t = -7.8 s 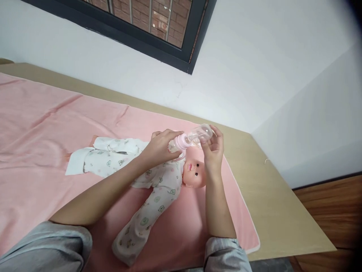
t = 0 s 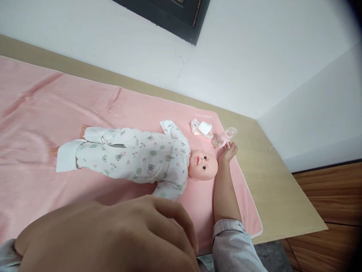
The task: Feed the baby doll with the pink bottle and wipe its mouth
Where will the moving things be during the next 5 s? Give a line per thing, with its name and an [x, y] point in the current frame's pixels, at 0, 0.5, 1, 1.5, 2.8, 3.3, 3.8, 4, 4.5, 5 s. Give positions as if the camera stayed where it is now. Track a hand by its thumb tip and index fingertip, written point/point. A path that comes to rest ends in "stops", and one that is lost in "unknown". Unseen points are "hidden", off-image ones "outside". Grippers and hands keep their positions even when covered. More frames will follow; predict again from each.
pink baby bottle: [223, 139] [224, 138] [226, 138] [215, 122] [136, 101] [119, 108] [122, 111] [124, 112] [127, 115] [131, 118]
clear bottle cap: [231, 133] [232, 133] [237, 133] [235, 113] [239, 133] [218, 144] [219, 145] [218, 145] [219, 144] hidden
right hand: [234, 144]/[232, 143] [222, 139]/[235, 137] [225, 139]/[237, 137] [218, 131]/[229, 114] [229, 131]/[234, 131] [214, 145]/[221, 143] [215, 143]/[226, 142] [216, 142]/[227, 141] [227, 141]/[229, 140] [217, 140]/[211, 139]

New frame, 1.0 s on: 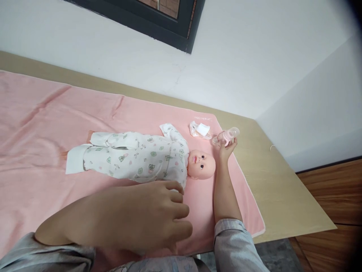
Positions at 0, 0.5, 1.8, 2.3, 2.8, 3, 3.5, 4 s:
pink baby bottle: [223, 138] [209, 122] [136, 106] [121, 114] [124, 117] [126, 118] [128, 120] [132, 123]
clear bottle cap: [234, 133] [225, 113] [235, 132] [217, 145] [217, 146] [217, 145] [218, 144] hidden
right hand: [223, 139]/[235, 137] [212, 130]/[222, 115] [225, 131]/[231, 131] [213, 146]/[220, 144] [213, 144]/[225, 142] [214, 142]/[225, 141] [225, 141]/[228, 140] [215, 140]/[209, 139]

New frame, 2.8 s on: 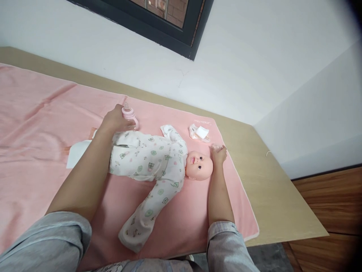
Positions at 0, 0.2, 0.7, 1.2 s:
pink baby bottle: [128, 116] [129, 117] [131, 119] [135, 121]
right hand: [212, 147]/[223, 145] [213, 146]/[223, 145] [223, 144]/[226, 144] [213, 143]/[208, 142]

